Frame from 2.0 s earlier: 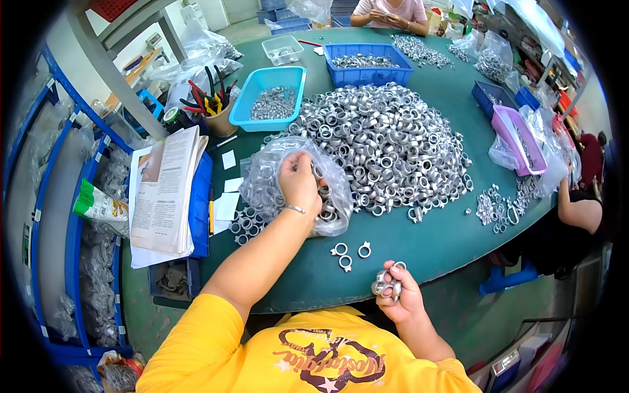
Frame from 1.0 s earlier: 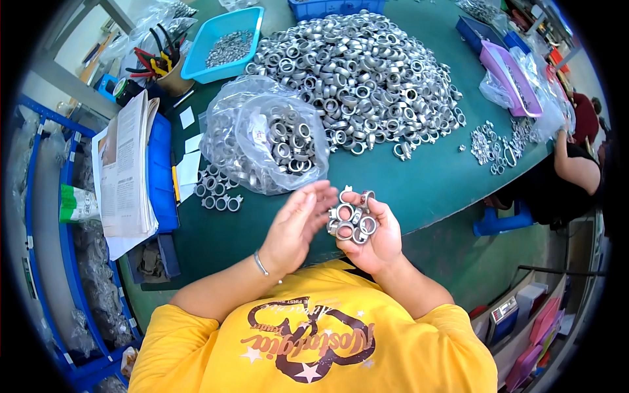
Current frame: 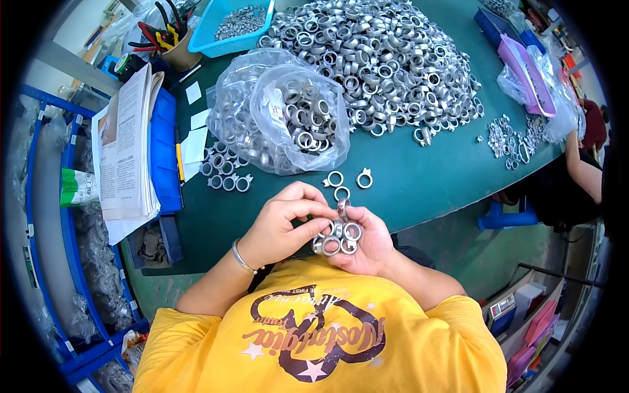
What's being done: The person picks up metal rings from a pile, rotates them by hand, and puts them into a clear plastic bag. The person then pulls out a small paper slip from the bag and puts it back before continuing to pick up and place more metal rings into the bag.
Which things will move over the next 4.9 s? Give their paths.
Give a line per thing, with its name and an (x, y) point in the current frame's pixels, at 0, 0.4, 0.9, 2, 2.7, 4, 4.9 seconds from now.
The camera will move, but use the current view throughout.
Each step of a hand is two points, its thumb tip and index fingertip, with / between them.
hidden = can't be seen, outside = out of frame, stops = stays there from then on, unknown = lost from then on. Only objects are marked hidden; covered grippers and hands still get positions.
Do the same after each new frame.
handful of metal rings: (337, 236) (326, 252) (328, 247) (312, 189) (333, 224) (331, 231) (327, 229)
small bunch of metal rings: hidden hidden (314, 222) (273, 203) (279, 206) (293, 232) hidden
silver metal ring with tab: hidden hidden hidden hidden (314, 215) (306, 227) (307, 225)
left hand: (324, 225)/(334, 215) (316, 244)/(333, 239) (307, 226)/(308, 217) (278, 217)/(263, 186) (284, 221)/(273, 195) (304, 235)/(301, 218) (295, 225)/(296, 214)
right hand: (347, 206)/(330, 215) (335, 221)/(315, 230) (335, 219)/(312, 225) (317, 195)/(319, 186) (318, 229)/(318, 225) (313, 239)/(309, 230) (312, 239)/(310, 226)

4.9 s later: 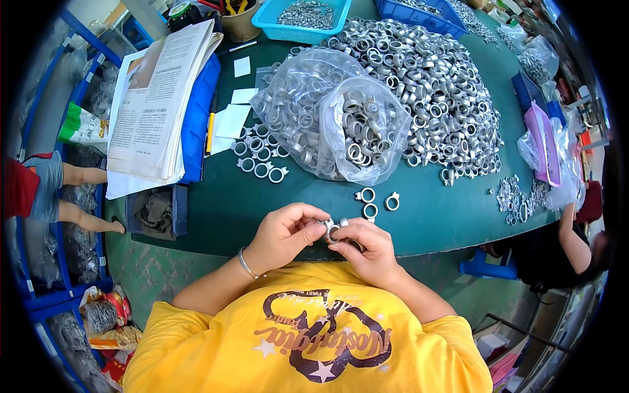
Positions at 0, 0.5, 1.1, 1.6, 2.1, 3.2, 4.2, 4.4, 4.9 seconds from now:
small bunch of metal rings: hidden hidden hidden hidden hidden (92, 221) (57, 241) stops
silver metal ring with tab: (333, 232) (331, 230) (322, 229) (321, 220) (320, 218) (67, 205) (40, 246) stops
left hand: (323, 229)/(325, 219) (317, 221)/(319, 218) (311, 219)/(315, 216) (311, 217)/(313, 211) (310, 218)/(313, 212) (75, 214)/(81, 213) (47, 246)/(44, 242) stops
right hand: (334, 246)/(337, 233) (335, 241)/(338, 220) (323, 239)/(324, 223) (322, 228)/(321, 215) (326, 227)/(324, 214) (331, 223)/(326, 212) (332, 219)/(330, 208) stops

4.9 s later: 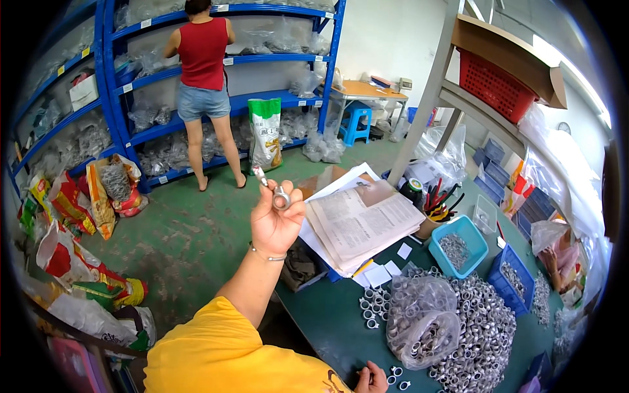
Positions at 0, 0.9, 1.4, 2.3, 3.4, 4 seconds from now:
small bunch of metal rings: (280, 200) (346, 265) (349, 303) (352, 347) (349, 357) (358, 357)
silver metal ring with tab: (259, 174) (349, 241) (353, 361) (358, 354) hidden hidden
left hand: (262, 185)/(269, 183) (336, 252)/(343, 257) (343, 358)/(342, 354) (352, 345)/(358, 342) (348, 361)/(357, 352) (359, 351)/(363, 355)

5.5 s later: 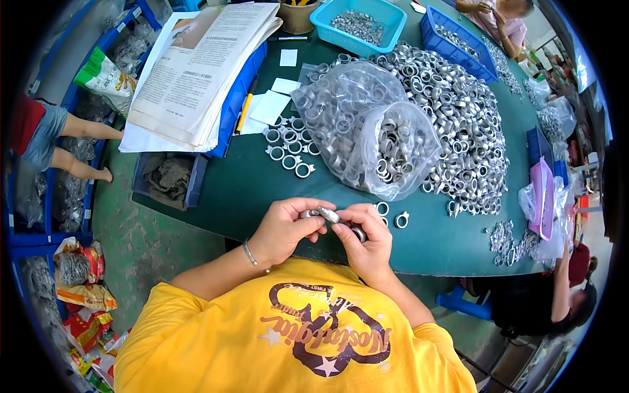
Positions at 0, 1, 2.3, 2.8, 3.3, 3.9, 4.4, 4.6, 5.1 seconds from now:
handful of metal rings: (357, 232) (353, 233) (357, 240) (349, 244) (360, 233) (357, 235) stops
small bunch of metal rings: (308, 214) (305, 225) (313, 222) (304, 224) (307, 226) (305, 229) (305, 227) (305, 225) (301, 214)
silver metal ring with tab: (329, 214) (335, 222) (340, 222) (336, 223) (338, 224) (335, 226) (335, 224) (334, 224) (323, 217)
left hand: (322, 219)/(333, 208) (327, 227)/(332, 214) (338, 231)/(334, 222) (326, 227)/(325, 217) (330, 232)/(330, 221) (330, 233)/(330, 224) (330, 231)/(331, 221) (326, 228)/(330, 218) (324, 217)/(327, 211)
right hand: (335, 227)/(340, 214) (333, 229)/(338, 216) (354, 218)/(354, 205) (354, 217)/(337, 219) (340, 232)/(345, 222) (337, 231)/(335, 220) (337, 231)/(336, 220) (335, 236)/(339, 224) (335, 238)/(338, 220)

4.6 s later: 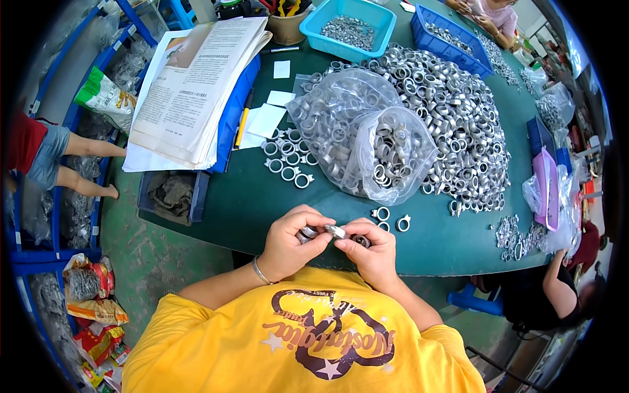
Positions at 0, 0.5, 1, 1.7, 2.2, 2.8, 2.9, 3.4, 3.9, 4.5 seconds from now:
small bunch of metal rings: (307, 234) (302, 224) (301, 226) (305, 233) (303, 233) (306, 233) (306, 232) (303, 239) (314, 249) (315, 238)
silver metal ring with tab: (335, 232) (324, 226) (338, 229) (336, 231) (337, 230) (341, 228) (341, 227) (328, 229) hidden hidden
left hand: (328, 236)/(330, 226) (325, 225)/(327, 219) (324, 230)/(327, 217) (327, 235)/(332, 222) (326, 229)/(334, 221) (327, 233)/(333, 218) (327, 233)/(333, 218) (314, 219)/(322, 220) (330, 240)/(337, 237) (335, 248)/(335, 238)
right hand: (337, 243)/(340, 231) (336, 245)/(339, 227) (335, 241)/(345, 223) (338, 243)/(344, 227) (338, 242)/(346, 225) (341, 239)/(355, 220) (341, 239)/(354, 220) (347, 233)/(350, 215) (340, 240)/(342, 205) (342, 239)/(341, 216)

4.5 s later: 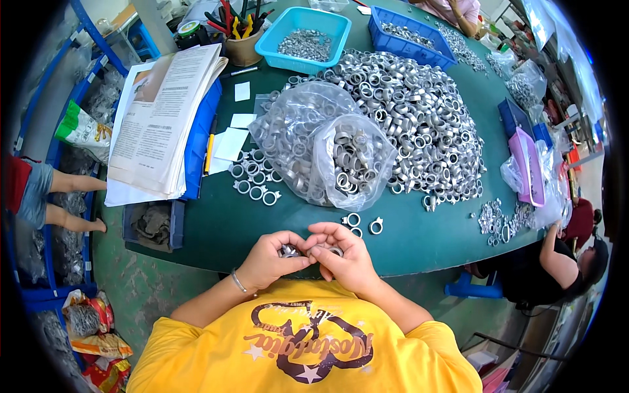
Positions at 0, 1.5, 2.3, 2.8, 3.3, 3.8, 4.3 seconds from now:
left hand: (310, 259)/(309, 249) (303, 252)/(305, 248) (303, 253)/(306, 247) (304, 250)/(298, 239) (306, 249)/(300, 238) (306, 251)/(298, 242) (306, 254)/(296, 244)
right hand: (314, 249)/(311, 228) (319, 236)/(307, 233) (313, 254)/(313, 232) (315, 256)/(311, 237) (314, 253)/(306, 237) stops

